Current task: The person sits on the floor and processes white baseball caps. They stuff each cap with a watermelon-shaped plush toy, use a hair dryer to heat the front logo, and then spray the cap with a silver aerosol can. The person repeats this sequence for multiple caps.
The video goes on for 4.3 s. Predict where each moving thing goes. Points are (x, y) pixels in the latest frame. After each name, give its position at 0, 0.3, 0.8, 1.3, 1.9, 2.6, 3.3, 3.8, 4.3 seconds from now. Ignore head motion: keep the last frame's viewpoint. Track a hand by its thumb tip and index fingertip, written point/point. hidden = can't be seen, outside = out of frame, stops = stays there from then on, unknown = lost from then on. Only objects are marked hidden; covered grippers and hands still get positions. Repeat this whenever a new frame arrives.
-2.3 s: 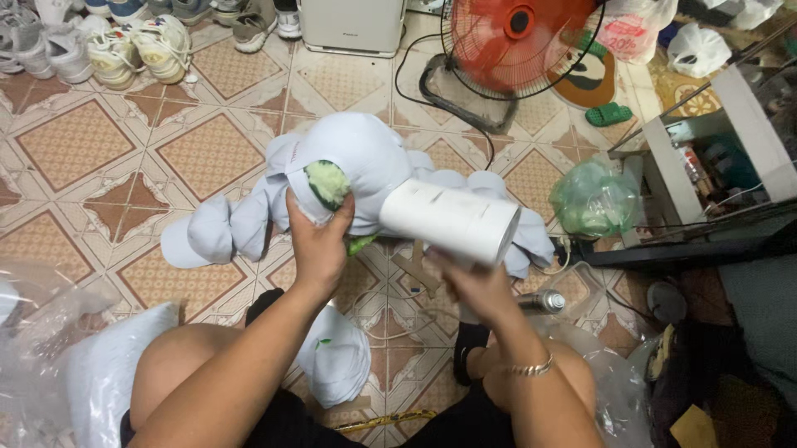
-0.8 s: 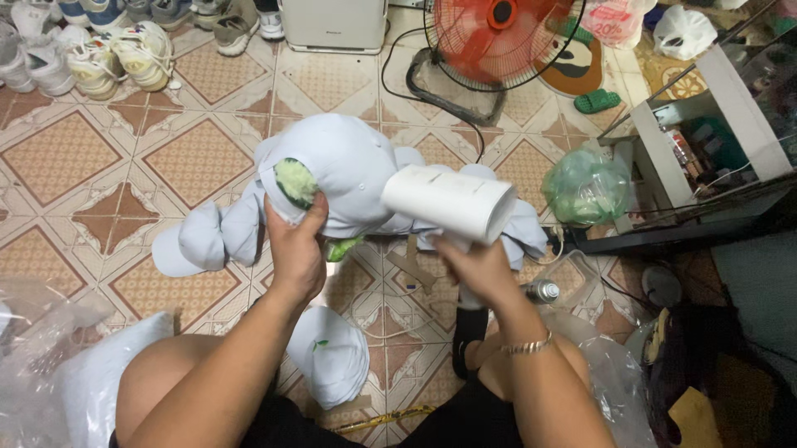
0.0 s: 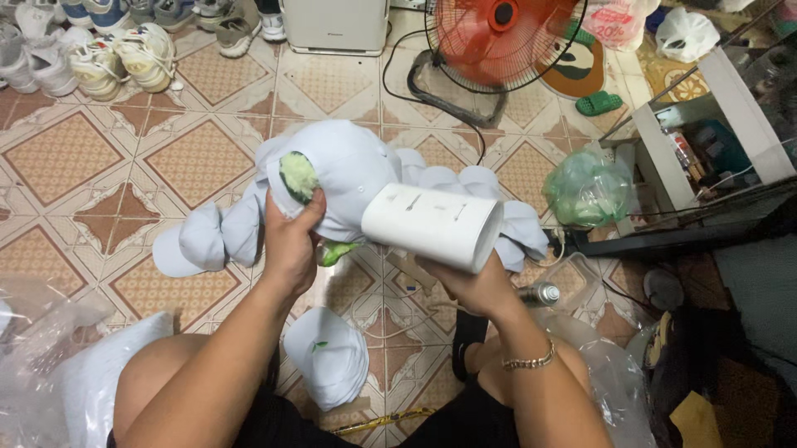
white baseball cap with green sprout logo: (336, 174) (337, 172) (341, 171) (343, 181) (344, 198) (342, 210) (325, 185) (312, 180) (311, 175)
white hair dryer: (433, 228) (443, 213) (464, 201) (452, 214) (459, 207) (454, 221) (432, 216) (408, 227) (419, 217)
watermelon plush toy: (298, 177) (295, 174) (297, 179) (298, 170) (302, 166) (306, 170) (274, 186) (263, 202) (266, 201)
left hand: (321, 191)/(305, 165) (318, 191)/(299, 165) (320, 194)/(299, 168) (318, 190)/(310, 164) (313, 189)/(316, 169) (313, 190)/(322, 176) (298, 189)/(298, 183) (280, 198)/(278, 186) (284, 195)/(290, 187)
right hand: (430, 249)/(440, 214) (434, 238)/(443, 211) (442, 240)/(451, 238) (440, 244)/(450, 228) (447, 255)/(452, 241) (451, 263)/(451, 235) (419, 252)/(421, 226) (394, 255)/(406, 223) (401, 250)/(413, 225)

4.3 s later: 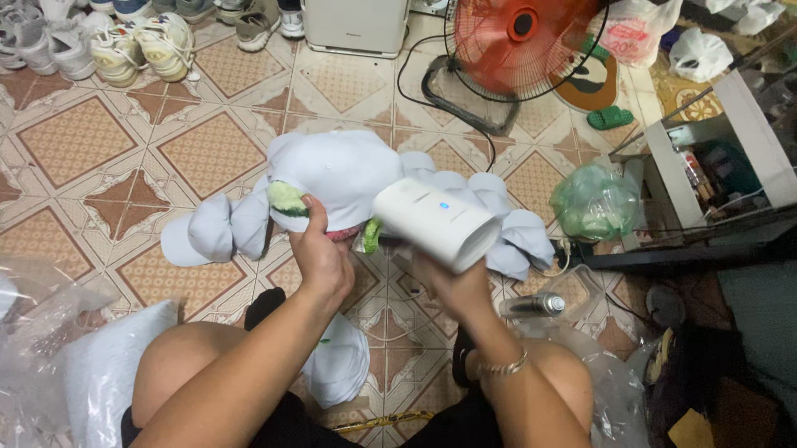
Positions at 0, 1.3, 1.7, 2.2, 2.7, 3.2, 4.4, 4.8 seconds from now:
white baseball cap with green sprout logo: (334, 177) (373, 239) (409, 203) (396, 208) (357, 191) (365, 196) (357, 192) (355, 194)
white hair dryer: (436, 225) (483, 225) (508, 229) (506, 218) (461, 218) (477, 204) (458, 221) (450, 228)
left hand: (307, 195)/(311, 187) (305, 170)/(356, 179) (310, 217)/(381, 204) (371, 264)/(387, 220) (342, 248)/(358, 222) (344, 254)/(360, 229) (337, 248)/(347, 235) (340, 248)/(351, 236)
right hand: (416, 256)/(429, 232) (446, 259)/(437, 255) (457, 244)/(466, 248) (453, 243)/(460, 242) (441, 241)/(444, 243) (448, 235)/(447, 247) (443, 242)/(446, 247) (437, 246)/(441, 251)

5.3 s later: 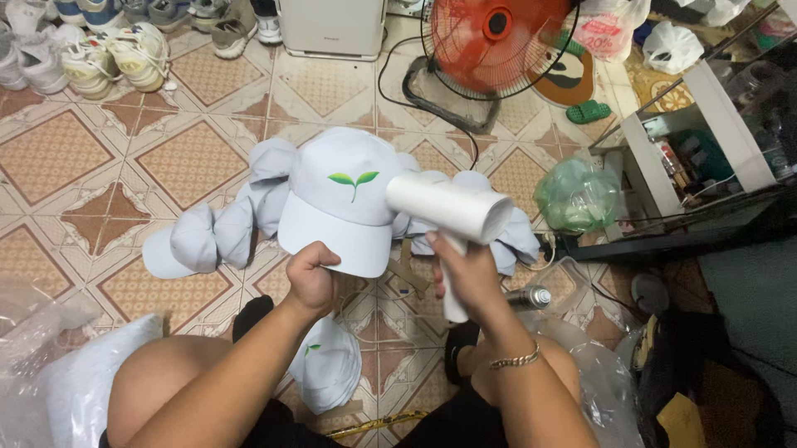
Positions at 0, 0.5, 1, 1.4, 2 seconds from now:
white baseball cap with green sprout logo: (342, 199) (342, 201) (336, 204) (344, 203) (370, 204)
white hair dryer: (448, 212) (441, 224) (422, 229) (452, 220) (448, 216)
watermelon plush toy: hidden (288, 196) (278, 203) (285, 193) (331, 191)
left hand: (331, 257)/(350, 245) (348, 261)/(358, 265) (347, 262)/(353, 271) (349, 256)/(353, 266) (358, 271)/(363, 256)
right hand: (424, 246)/(430, 250) (419, 255)/(425, 257) (406, 256)/(413, 258) (426, 252)/(433, 252) (427, 245)/(434, 251)

